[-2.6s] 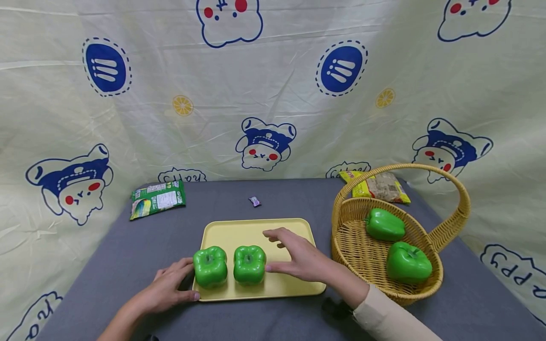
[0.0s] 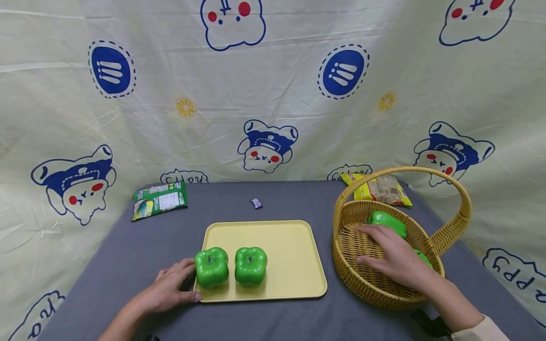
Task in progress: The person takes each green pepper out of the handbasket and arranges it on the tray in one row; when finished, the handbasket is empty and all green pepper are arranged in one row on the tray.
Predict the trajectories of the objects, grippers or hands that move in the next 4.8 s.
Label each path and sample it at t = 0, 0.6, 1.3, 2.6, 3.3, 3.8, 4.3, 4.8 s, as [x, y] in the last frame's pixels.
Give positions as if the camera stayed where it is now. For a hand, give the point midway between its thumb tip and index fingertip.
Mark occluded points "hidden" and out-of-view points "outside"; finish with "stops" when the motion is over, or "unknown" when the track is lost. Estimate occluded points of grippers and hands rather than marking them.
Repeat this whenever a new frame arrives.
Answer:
green bell pepper: [417, 260] [417, 260] [417, 260] [408, 265] [404, 264] [394, 263] [388, 263] [387, 259]
right hand: [363, 242] [371, 245] [383, 250] [406, 260] [404, 258] [393, 256] stops

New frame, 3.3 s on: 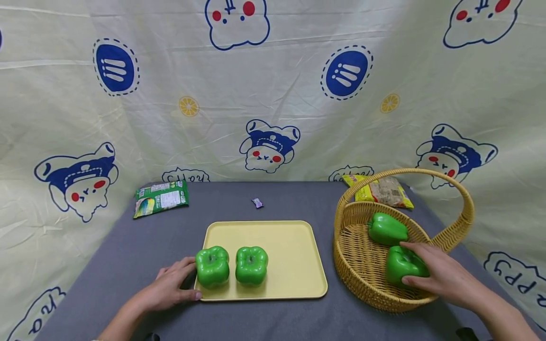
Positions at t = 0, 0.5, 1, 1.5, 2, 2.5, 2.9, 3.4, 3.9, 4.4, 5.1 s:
green bell pepper: [406, 266] [396, 265] [390, 264] [390, 261] [385, 253] [374, 251] [358, 252] [334, 259] [320, 262] [309, 264] [302, 268]
right hand: [405, 260] [395, 258] [391, 258] [393, 255] [391, 248] [380, 248] [366, 251] [343, 257] [328, 259] [318, 262] [310, 265]

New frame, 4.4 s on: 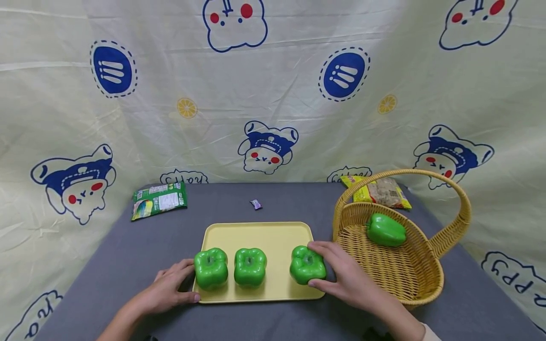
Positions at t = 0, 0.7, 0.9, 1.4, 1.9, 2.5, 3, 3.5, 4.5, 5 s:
green bell pepper: [308, 265] [301, 269] [298, 270] [288, 268] [283, 267] [276, 267] stops
right hand: [317, 263] [309, 266] [306, 266] [296, 264] [292, 263] [284, 263] [284, 263] [287, 261] [326, 242] [348, 232]

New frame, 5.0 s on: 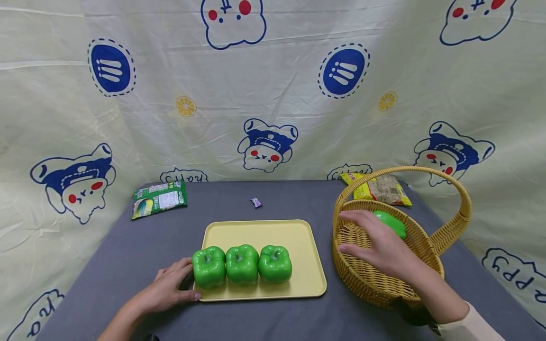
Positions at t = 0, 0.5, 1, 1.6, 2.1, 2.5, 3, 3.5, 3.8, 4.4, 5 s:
green bell pepper: [388, 225] [388, 225] [388, 225] [388, 225] [388, 225] [384, 226] [383, 226] [382, 227] [381, 229] [379, 233] [376, 230]
right hand: [348, 230] [359, 221] [366, 212] [373, 205] [375, 206] [374, 211] [376, 214] [377, 215] [376, 217] [374, 226] [374, 222]

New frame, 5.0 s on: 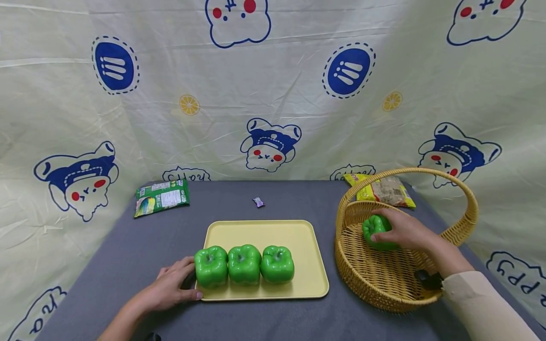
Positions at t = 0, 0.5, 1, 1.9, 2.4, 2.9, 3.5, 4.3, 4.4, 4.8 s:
green bell pepper: [381, 232] [380, 224] [376, 223] [366, 231] [349, 242] [333, 253] [319, 258] [312, 262] stops
right hand: [378, 223] [380, 217] [379, 218] [369, 228] [357, 238] [341, 251] [328, 254] [322, 257] stops

